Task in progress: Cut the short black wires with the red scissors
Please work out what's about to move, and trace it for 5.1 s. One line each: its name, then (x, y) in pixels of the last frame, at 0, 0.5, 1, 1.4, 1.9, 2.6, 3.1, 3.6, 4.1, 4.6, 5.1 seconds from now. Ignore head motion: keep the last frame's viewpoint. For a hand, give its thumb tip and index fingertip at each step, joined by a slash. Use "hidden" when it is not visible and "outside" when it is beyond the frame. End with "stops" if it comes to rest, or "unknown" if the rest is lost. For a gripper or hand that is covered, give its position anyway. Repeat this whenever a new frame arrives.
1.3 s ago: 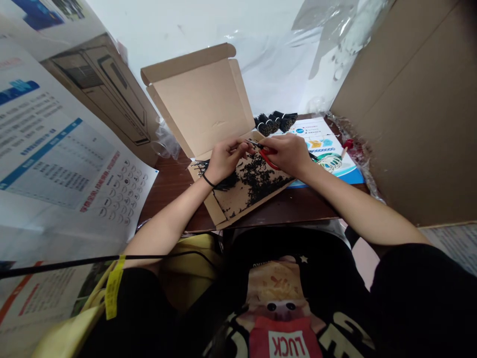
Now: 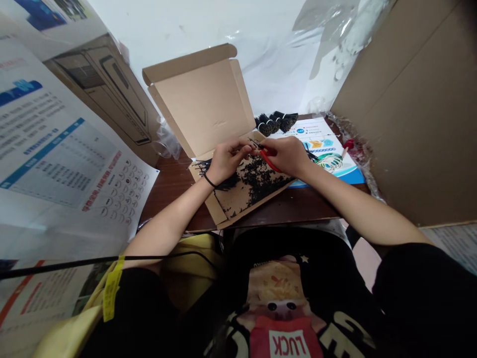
red scissors: (264, 155) (272, 148) (273, 150) (294, 142) (280, 145) (271, 152) (270, 150) (265, 153) (262, 158) stops
left hand: (253, 146)/(254, 149) (254, 148)/(255, 148) (255, 151)/(256, 147) (243, 159)/(242, 162) (232, 173)/(230, 173) (230, 171)/(229, 174) (248, 151)/(249, 155) (248, 143)/(248, 150) (249, 144)/(250, 148) (249, 146)/(250, 150) (248, 146)/(251, 152)
right hand: (260, 152)/(261, 151) (257, 152)/(257, 144) (261, 153)/(259, 143) (292, 142)/(287, 136) (275, 144)/(275, 138) (269, 152)/(269, 150) (266, 149)/(265, 146) (255, 155)/(257, 147) (253, 158)/(254, 148) stops

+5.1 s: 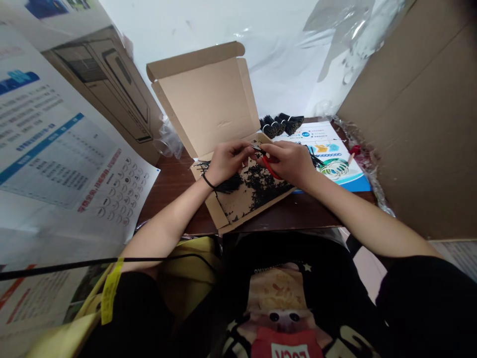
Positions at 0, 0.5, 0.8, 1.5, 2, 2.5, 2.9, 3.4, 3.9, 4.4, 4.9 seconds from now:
red scissors: (266, 160) (267, 160) (267, 159) (271, 154) (269, 157) (268, 159) (267, 157) (273, 151) (270, 155) stops
left hand: (254, 147)/(256, 153) (254, 147)/(257, 153) (255, 148)/(257, 155) (253, 142)/(252, 144) stops
right hand: (257, 158)/(258, 149) (258, 160)/(258, 149) (260, 157)/(261, 149) (261, 154)/(263, 148) (259, 157)/(261, 147) (258, 159)/(260, 149) (261, 156)/(261, 148) (266, 149)/(267, 142) (261, 154)/(263, 147) (259, 157)/(260, 148) (259, 157)/(260, 149)

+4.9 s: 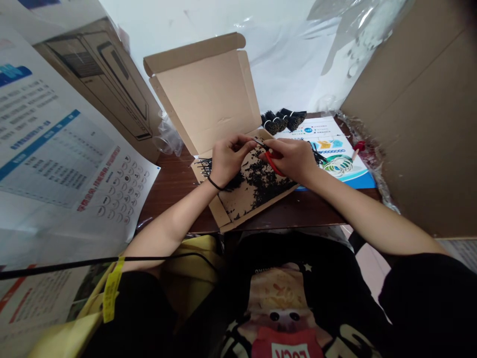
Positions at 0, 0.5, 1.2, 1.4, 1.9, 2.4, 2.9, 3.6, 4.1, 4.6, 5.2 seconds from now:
red scissors: (269, 155) (273, 151) (271, 155) (271, 154) (270, 155) (273, 152) (280, 152) (306, 131) (299, 143) (296, 145) (299, 136)
short black wire: (249, 140) (249, 140) (249, 140) (249, 141) (251, 142) (252, 144) (258, 145) hidden hidden hidden hidden
left hand: (256, 142)/(255, 142) (258, 142)/(255, 142) (257, 142)/(255, 143) (257, 143)/(256, 143) (258, 143)/(257, 145) (260, 145)/(259, 148) (262, 143)/(260, 146) (259, 160)/(264, 158) (234, 180)/(238, 178) (230, 181)/(235, 178) (248, 167)/(245, 170)
right hand: (261, 154)/(262, 146) (265, 148)/(268, 147) (261, 154)/(264, 147) (262, 153)/(264, 146) (264, 152)/(264, 147) (270, 150)/(269, 147) (263, 155)/(263, 147) (304, 135)/(296, 126) (296, 143)/(297, 142) (291, 144)/(294, 146) (293, 137)/(296, 136)

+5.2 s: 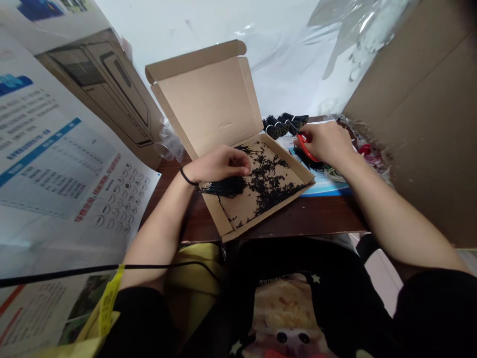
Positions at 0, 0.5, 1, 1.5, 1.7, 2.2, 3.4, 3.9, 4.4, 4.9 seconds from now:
red scissors: (302, 141) (277, 158) (274, 160) (275, 160) (272, 160) (271, 163) (275, 158) stops
short black wire: (240, 166) (245, 154) (250, 150) (250, 150) (250, 148) (251, 149) stops
left hand: (251, 173)/(248, 176) (254, 155)/(253, 154) (259, 153)/(255, 156) (260, 150)/(258, 159) (259, 150)/(258, 157) (260, 150)/(260, 153) (264, 151)/(257, 149) (260, 152)/(255, 149) (262, 153)/(256, 152) (263, 150)/(262, 155)
right hand: (296, 142)/(299, 140) (268, 163)/(266, 152) (264, 163)/(261, 154) (263, 161)/(264, 154) (263, 163)/(262, 153) (262, 166)/(260, 156) (264, 161)/(264, 151) (262, 164)/(263, 152) (264, 162)/(264, 153) (264, 160)/(264, 153)

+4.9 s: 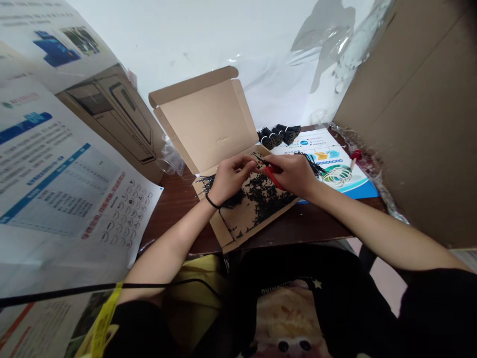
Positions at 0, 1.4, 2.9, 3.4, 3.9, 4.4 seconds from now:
red scissors: (270, 170) (268, 172) (269, 170) (268, 171) (277, 163) (274, 167)

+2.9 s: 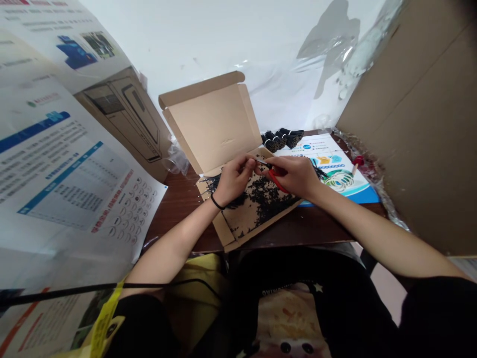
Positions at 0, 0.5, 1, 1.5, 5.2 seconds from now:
red scissors: (273, 172) (272, 173) (280, 166) (278, 169) (332, 182)
short black wire: (251, 160) (252, 161) (253, 159) (261, 165) hidden
left hand: (256, 159)/(259, 167) (256, 161)/(259, 170) (258, 157)/(258, 163) (265, 167)/(267, 168) (187, 176)/(164, 166)
right hand: (264, 171)/(263, 164) (266, 171)/(263, 165) (268, 164)/(266, 163) (262, 178)/(259, 162) (329, 186)/(328, 178)

